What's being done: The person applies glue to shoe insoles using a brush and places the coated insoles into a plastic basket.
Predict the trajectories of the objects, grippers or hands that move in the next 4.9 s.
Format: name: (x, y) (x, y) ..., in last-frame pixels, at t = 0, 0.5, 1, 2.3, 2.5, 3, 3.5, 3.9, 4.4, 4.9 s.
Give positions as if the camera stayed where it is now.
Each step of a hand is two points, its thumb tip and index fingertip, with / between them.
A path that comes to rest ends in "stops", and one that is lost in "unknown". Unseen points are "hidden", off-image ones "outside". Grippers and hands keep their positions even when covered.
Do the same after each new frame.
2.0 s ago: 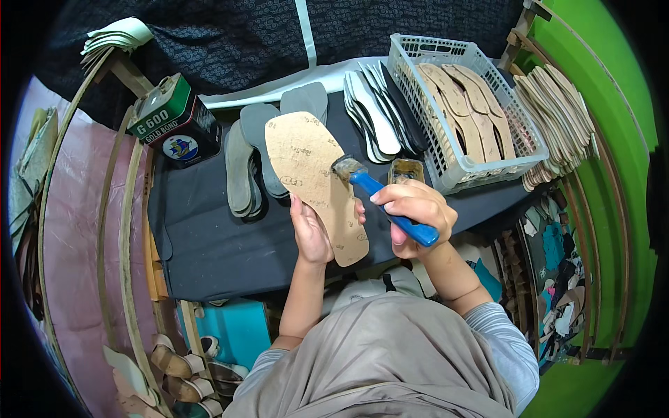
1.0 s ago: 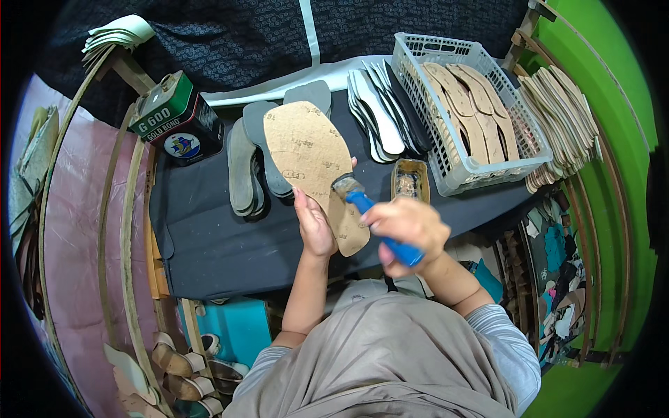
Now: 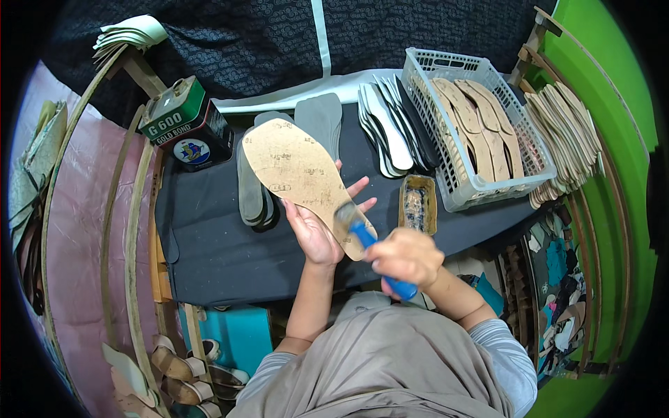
blue-handled glue brush: (374, 249) (379, 248) (382, 264) (423, 207) (418, 214) (435, 218) stops
tan and gray insole: (308, 185) (305, 186) (295, 179) (304, 188) (326, 181) (395, 156) (479, 117) (446, 138) (459, 138) (459, 138)
left hand: (282, 198)/(312, 160) (275, 195)/(302, 158) (267, 196)/(290, 153) (271, 195)/(291, 158) (295, 184)/(323, 149) (399, 173)/(374, 135) (420, 179)/(399, 143) (403, 207)/(392, 180) (331, 157)/(315, 143) (334, 158)/(313, 133)
right hand: (374, 277)/(374, 264) (382, 276)/(383, 261) (385, 298)/(386, 281) (432, 216)/(422, 203) (430, 231)/(420, 219) (429, 211)/(448, 149) (472, 125)/(495, 96) (443, 168)/(454, 131) (480, 160)/(481, 133) (444, 230)/(438, 209)

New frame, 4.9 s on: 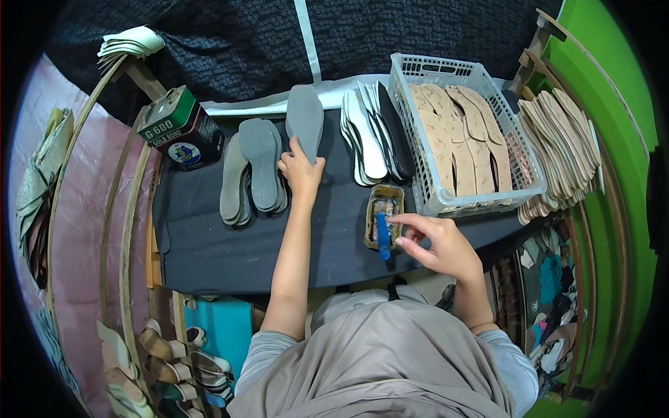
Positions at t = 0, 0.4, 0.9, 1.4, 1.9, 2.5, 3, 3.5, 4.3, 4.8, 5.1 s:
blue-handled glue brush: (382, 227) (383, 228) (393, 216) (386, 223) (408, 207) (314, 212) (352, 170) (359, 172) (342, 208) (314, 245) (308, 255)
tan and gray insole: (304, 127) (301, 183) (290, 196) (299, 196) (299, 197) (331, 199) (328, 200) (325, 198) (315, 198) (309, 192) (301, 192)
left hand: (316, 164)/(295, 139) (304, 216)/(316, 181) (268, 203)/(307, 194) (270, 202)/(315, 197) (271, 203)/(317, 197) (294, 206)/(340, 205) (299, 210)/(344, 209) (292, 211)/(339, 206) (280, 210)/(337, 210) (272, 208)/(324, 200) (268, 207)/(324, 204)
right hand: (400, 244)/(395, 222) (394, 258)/(378, 241) (407, 225)/(400, 216) (402, 228)/(393, 219) (429, 206)/(423, 202) (326, 244)/(323, 224) (361, 187)/(358, 167) (362, 201)/(364, 183) (343, 240)/(340, 225) (323, 267)/(315, 262) (315, 286)/(316, 272)

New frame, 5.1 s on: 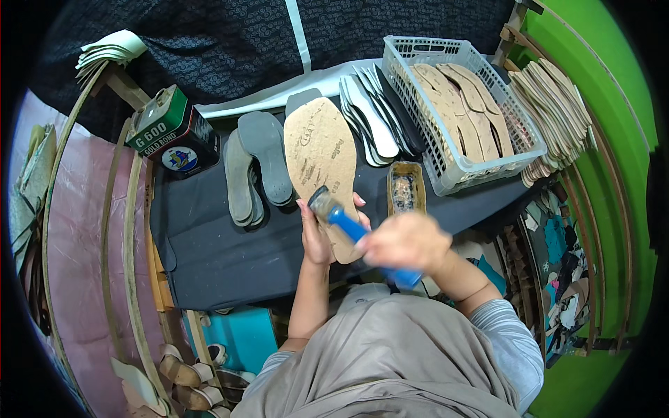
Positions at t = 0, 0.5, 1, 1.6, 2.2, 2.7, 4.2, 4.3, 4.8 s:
blue-handled glue brush: (363, 236) (381, 215) (380, 232) (366, 243) (369, 256) (376, 240) (403, 202) stops
tan and gray insole: (324, 178) (324, 182) (318, 180) (299, 172) (299, 160) (287, 164) (327, 171) (340, 164) (473, 80)
left hand: (289, 200)/(347, 188) (291, 206)/(335, 182) (296, 203)/(338, 181) (279, 200)/(323, 168) (277, 189)/(319, 155) (265, 187)/(310, 154) (295, 181)/(321, 151) (312, 178)/(332, 148) (361, 178)/(348, 145)
right hand: (374, 269)/(372, 253) (384, 239)/(386, 233) (391, 256)/(385, 246) (378, 275)/(375, 261) (387, 271)/(380, 266) (390, 264)/(384, 257) (429, 210)/(416, 197) (426, 209)/(423, 182) (467, 141)/(490, 105)

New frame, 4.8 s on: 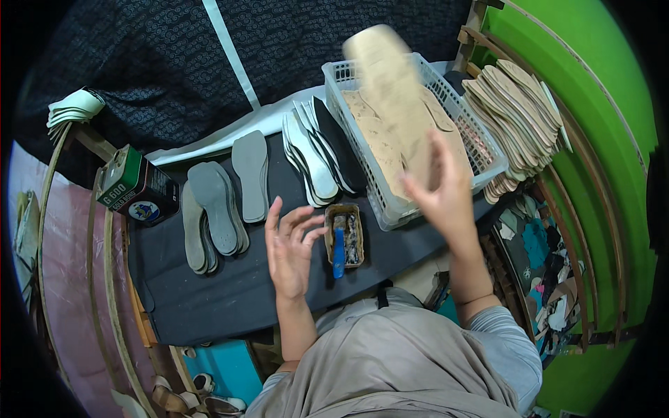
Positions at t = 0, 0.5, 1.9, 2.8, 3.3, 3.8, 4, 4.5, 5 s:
blue-handled glue brush: (339, 247) (339, 247) (338, 243) (354, 236) (361, 232) (263, 267) (252, 282) (257, 286) (276, 266)
tan and gray insole: (399, 110) (409, 145) (400, 156) stops
tan and gray insole: (251, 175) (251, 175) (235, 247) (232, 256) (236, 257) (257, 263) (257, 260) (265, 254) (252, 261)
left hand: (278, 238)/(273, 199) (288, 230)/(297, 215) (265, 274)/(256, 228) (238, 257)/(265, 235) (221, 254)/(263, 232) (254, 262)/(291, 235) (260, 257)/(286, 235) (262, 253)/(288, 232) (242, 255)/(292, 235)
right hand: (398, 180)/(427, 133) (410, 177)/(432, 162) (354, 265)/(338, 254) (358, 227)/(362, 226) (373, 226)/(373, 221) (290, 300)/(286, 281) (284, 302)/(267, 296) (285, 301)/(274, 296) (299, 291)/(288, 286)

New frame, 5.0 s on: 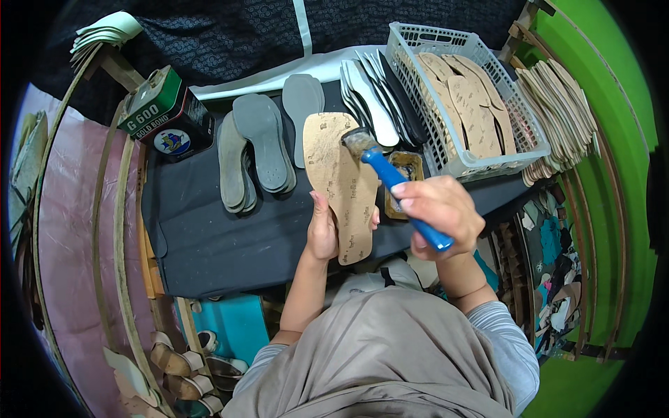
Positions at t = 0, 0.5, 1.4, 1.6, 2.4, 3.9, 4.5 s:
blue-handled glue brush: (393, 185) (374, 235) (350, 250) (362, 225) (354, 262) (369, 260) (401, 189)
tan and gray insole: (343, 186) (329, 182) (296, 178) (294, 182) (275, 185) (260, 189) (298, 185)
left hand: (305, 189)/(361, 175) (294, 189)/(343, 162) (265, 186)/(304, 146) (262, 189)/(300, 147) (242, 195)/(268, 150) (221, 197)/(239, 154) (257, 188)/(285, 149)
right hand: (399, 223)/(398, 212) (387, 269)/(384, 255) (374, 275)/(366, 263) (377, 267)/(371, 248) (373, 288)/(363, 274) (389, 280)/(378, 267) (416, 205)/(403, 192)

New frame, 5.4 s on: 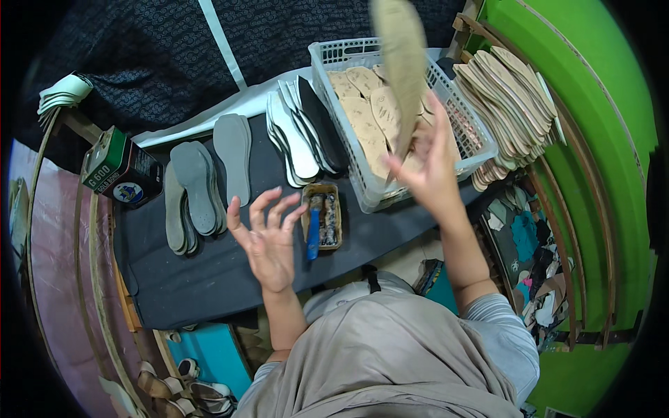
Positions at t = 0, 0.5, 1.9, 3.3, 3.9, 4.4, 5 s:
blue-handled glue brush: (314, 227) (314, 227) (314, 227) (327, 217) (264, 201) (242, 229) (244, 232)
tan and gray insole: (403, 89) (424, 121) stops
tan and gray insole: (233, 158) (233, 158) (236, 151) (232, 220) (254, 226) (250, 224) (247, 220)
left hand: (251, 237)/(234, 195) (251, 276)/(252, 257) (252, 178)/(235, 159) (229, 238)/(249, 208) (228, 231)/(280, 216) stops
right hand: (384, 162)/(431, 98) (416, 153)/(426, 117) (387, 174)/(388, 149) (345, 219)/(334, 208) (271, 242)/(285, 210) (254, 248)/(251, 240) (255, 276)/(259, 252)

